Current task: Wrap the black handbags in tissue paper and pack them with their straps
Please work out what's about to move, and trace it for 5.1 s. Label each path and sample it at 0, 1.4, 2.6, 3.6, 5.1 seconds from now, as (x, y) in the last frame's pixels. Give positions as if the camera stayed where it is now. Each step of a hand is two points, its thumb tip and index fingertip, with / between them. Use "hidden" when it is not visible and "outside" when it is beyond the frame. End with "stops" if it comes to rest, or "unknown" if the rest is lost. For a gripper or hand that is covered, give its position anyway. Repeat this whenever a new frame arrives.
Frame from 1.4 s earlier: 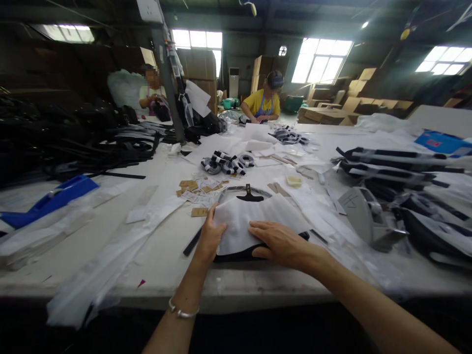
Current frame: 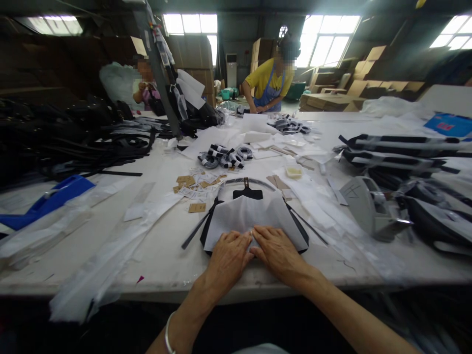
white tissue paper sheet: (251, 218) (251, 222) (247, 227) (253, 232) (250, 237)
left hand: (252, 251)/(254, 236) (252, 238)/(256, 230) (242, 217)/(244, 216) (252, 219)/(242, 208) (223, 210)/(229, 205)

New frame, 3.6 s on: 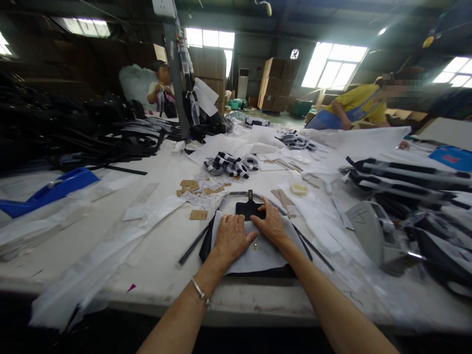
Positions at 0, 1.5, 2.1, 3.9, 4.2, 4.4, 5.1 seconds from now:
white foam pad: hidden hidden hidden (271, 163) (271, 163) (267, 165) (260, 245)
left hand: (255, 234)/(245, 221) (226, 221)/(232, 216) (248, 245)/(253, 245) unknown
right hand: (255, 215)/(262, 197) (260, 253)/(250, 249) (259, 259)/(253, 253) (270, 196)/(264, 197) (273, 170)/(269, 164) (269, 169)/(268, 168) (259, 262)/(247, 251)

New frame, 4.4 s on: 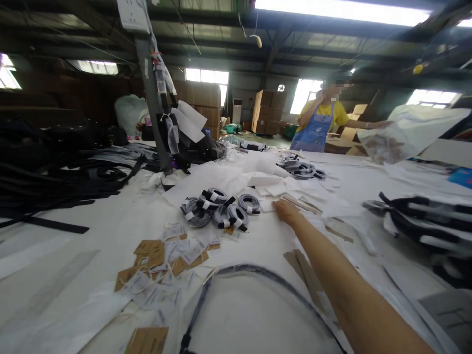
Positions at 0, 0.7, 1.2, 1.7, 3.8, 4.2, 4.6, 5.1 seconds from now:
white foam pad: (271, 205) outside outside hidden hidden hidden outside outside
white foam pad: hidden hidden hidden hidden (356, 233) (467, 328) hidden hidden

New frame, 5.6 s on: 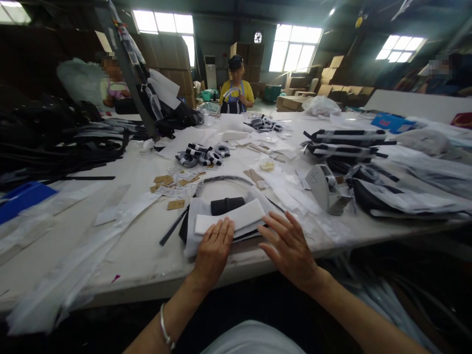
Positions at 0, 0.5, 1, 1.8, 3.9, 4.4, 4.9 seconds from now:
black handbag: (227, 220) (228, 218) (226, 209) (219, 218) (217, 206) (215, 198) (221, 225)
white tissue paper sheet: (227, 224) (228, 221) (226, 207) (216, 219) (194, 208) (188, 205) (220, 231)
white foam pad: (230, 218) (231, 217) (232, 206) (226, 210) (203, 196) (184, 195) (211, 207)
white foam pad: (247, 236) hidden hidden (251, 225) (224, 204) (208, 196) (235, 218)
left hand: (226, 239)/(233, 223) (231, 234)/(238, 221) (227, 221)/(237, 212) (218, 224)/(229, 215) (204, 213)/(202, 201) (194, 209)/(189, 198) (209, 222)/(214, 211)
right hand: (266, 241)/(261, 229) (253, 231)/(240, 224) (245, 224)/(239, 211) (267, 207)/(260, 197) unknown

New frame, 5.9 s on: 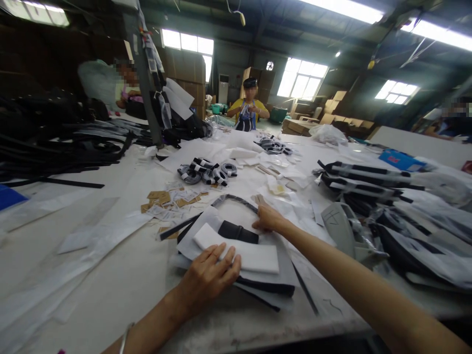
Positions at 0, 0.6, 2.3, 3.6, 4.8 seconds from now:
black handbag: (236, 254) (235, 251) (244, 266) (240, 272) (244, 274)
white tissue paper sheet: (236, 256) (235, 242) (244, 271) (239, 278) (244, 282)
white foam pad: (236, 253) (239, 239) (246, 267) (242, 270) (247, 274)
white foam pad: (247, 290) (259, 274) (248, 305) (237, 308) (239, 316)
long tissue paper strip: (260, 205) (206, 335) (262, 329) (270, 351) outside
left hand: (230, 269)/(240, 260) (229, 257)/(242, 248) (246, 295)/(257, 278) (254, 298)/(257, 279) (249, 321)/(272, 308)
right hand: (254, 228)/(256, 218) (270, 222)/(272, 223) (252, 226)/(256, 221) (266, 284)/(256, 280) outside

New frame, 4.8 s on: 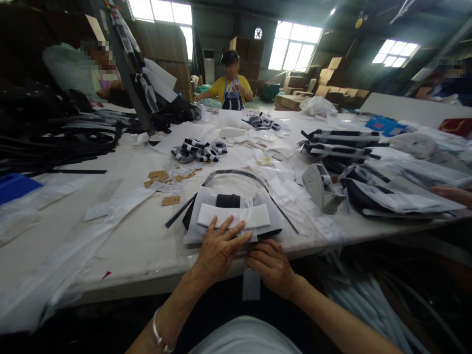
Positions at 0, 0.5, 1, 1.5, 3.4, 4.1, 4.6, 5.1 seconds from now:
white foam pad: (229, 241) (227, 239) (224, 240) (219, 238) (223, 239) (227, 236) stops
long tissue paper strip: (251, 270) (257, 249) (251, 228) (250, 220) (249, 216) (248, 218) (248, 218) (247, 211)
left hand: (236, 243)/(252, 233) (238, 234)/(244, 226) (242, 234)/(248, 229) (245, 236)/(251, 221) (240, 238)/(254, 223) (240, 240)/(252, 223) (240, 240)/(252, 223) (221, 237)/(233, 225)
right hand: (255, 263)/(245, 262) (256, 243)/(245, 242) (252, 232)/(242, 230) (244, 215)/(247, 214) (335, 207)/(344, 213) (239, 209)/(242, 196) (245, 205)/(245, 192) (231, 236)/(226, 215)

